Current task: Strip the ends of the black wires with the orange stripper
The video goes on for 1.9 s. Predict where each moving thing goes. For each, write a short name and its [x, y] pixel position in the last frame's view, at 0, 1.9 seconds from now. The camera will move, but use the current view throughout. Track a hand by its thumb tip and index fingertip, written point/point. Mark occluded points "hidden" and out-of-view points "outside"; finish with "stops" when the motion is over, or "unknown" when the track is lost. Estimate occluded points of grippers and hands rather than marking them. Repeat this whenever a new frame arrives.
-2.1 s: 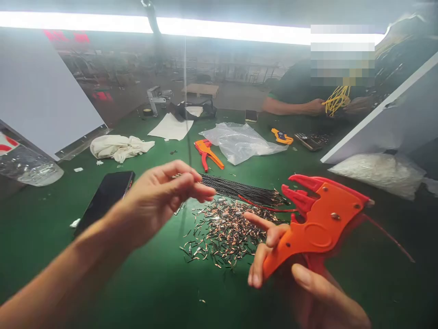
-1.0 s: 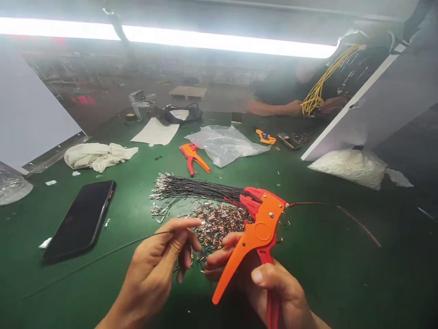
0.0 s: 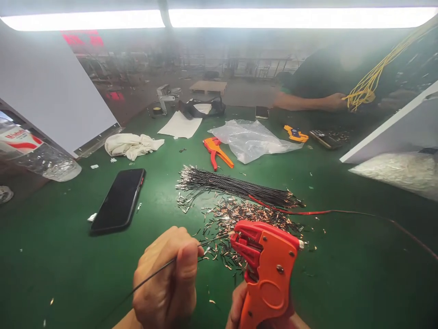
thin black wire: [161, 269] [225, 327]
left hand: [201, 244]/[214, 264] [247, 276]/[247, 319]

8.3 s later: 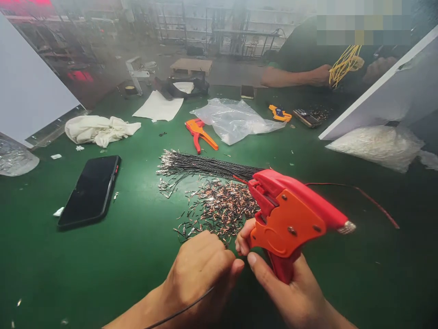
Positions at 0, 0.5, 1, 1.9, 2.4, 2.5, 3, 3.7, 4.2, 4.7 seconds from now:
orange and red wire stripper: [282, 227] [263, 254] [278, 220] [280, 220] [282, 206] [281, 204] [255, 239] [256, 245] [246, 248] [246, 247]
thin black wire: [193, 305] [211, 306] [204, 291] [193, 269] [156, 265] [156, 266] [141, 268] [184, 287] [167, 296] [182, 296]
left hand: [247, 260]/[249, 279] [248, 270]/[251, 281] [230, 244]/[223, 275] [247, 248]/[247, 263] [212, 224]/[217, 244] [212, 226]/[217, 245] [200, 223]/[205, 252] [210, 238]/[202, 290] [206, 233]/[194, 285] [215, 245]/[208, 293]
right hand: [260, 252]/[256, 241] [259, 267]/[248, 250] [268, 234]/[262, 220] [267, 240]/[260, 227] [270, 232]/[265, 220] [274, 239]/[263, 224] [262, 306]/[239, 271] [260, 310]/[236, 280] [253, 306]/[232, 277] unknown

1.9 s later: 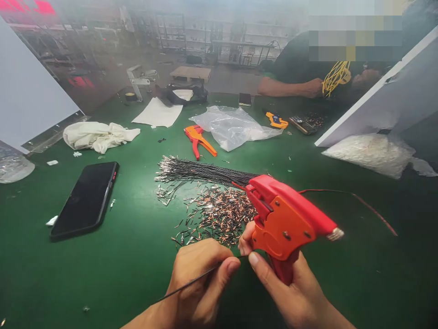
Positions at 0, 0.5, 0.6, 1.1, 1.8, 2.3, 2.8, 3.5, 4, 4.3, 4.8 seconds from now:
orange and red wire stripper: [281, 228] [282, 215] [281, 213] [256, 249] [256, 256] [247, 259] [247, 258] [246, 256] [247, 257] [245, 234] [267, 220]
thin black wire: [192, 282] [154, 278] [154, 280] [138, 283] [183, 303] [165, 314] [180, 313] [195, 316] [199, 319] [161, 309] [157, 303]
left hand: [247, 259]/[248, 275] [212, 234]/[217, 255] [211, 236]/[217, 256] [200, 233]/[204, 265] [209, 249]/[202, 306] [206, 243]/[193, 301] [215, 257]/[208, 309] [220, 258]/[212, 311] [220, 259]/[212, 314] [202, 246]/[195, 298] [198, 241]/[189, 295]
right hand: [268, 250]/[260, 236] [271, 242]/[265, 229] [275, 249]/[263, 234] [264, 323]/[240, 284] [262, 327]/[236, 294] [255, 323]/[232, 290] unknown

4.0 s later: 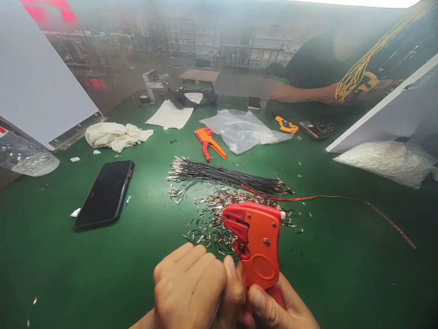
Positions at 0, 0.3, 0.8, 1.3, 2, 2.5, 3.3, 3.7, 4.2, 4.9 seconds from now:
orange and red wire stripper: [260, 256] [259, 234] [279, 221] [289, 223] [261, 228] [254, 243] [252, 248] [280, 222] [269, 221] [260, 251]
thin black wire: [216, 309] [184, 296] [180, 290] [184, 290] [183, 287] [183, 295] [178, 299] [263, 296] [273, 317] [164, 287]
left hand: [234, 255]/[228, 306] [219, 242]/[213, 289] [214, 237]/[207, 286] [217, 239]/[208, 285] [217, 240]/[208, 284] [215, 243]/[210, 289] [217, 243]/[211, 291] [271, 304]/[249, 327] [269, 287]/[254, 325] [218, 239]/[212, 286]
right hand: [265, 291]/[252, 302] [287, 301]/[255, 249] [289, 285]/[265, 259] [309, 283]/[275, 266] [276, 259]/[272, 292] [273, 291]/[250, 294] [280, 327]/[247, 295] [283, 288]/[262, 238] [292, 308]/[256, 242] outside/[242, 277]

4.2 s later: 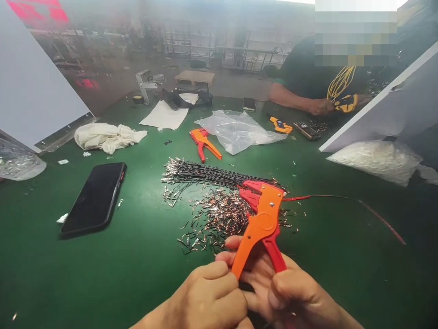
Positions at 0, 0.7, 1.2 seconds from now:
orange and red wire stripper: [264, 223] [255, 254] [249, 254]
thin black wire: [268, 324] [152, 297] [159, 304]
left hand: [264, 292]/outside [211, 243]/[204, 294] [220, 248]/[214, 300]
right hand: [288, 313]/[251, 244] outside/[237, 283] outside/[234, 302]

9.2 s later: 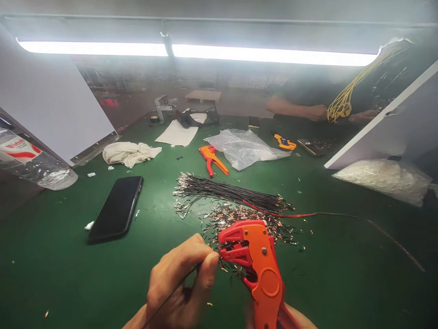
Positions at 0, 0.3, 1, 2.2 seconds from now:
thin black wire: [174, 290] [173, 291] [165, 279] [209, 306]
left hand: [221, 261]/[234, 269] [220, 258]/[231, 271] [220, 250]/[224, 269] [254, 276]/[256, 301]

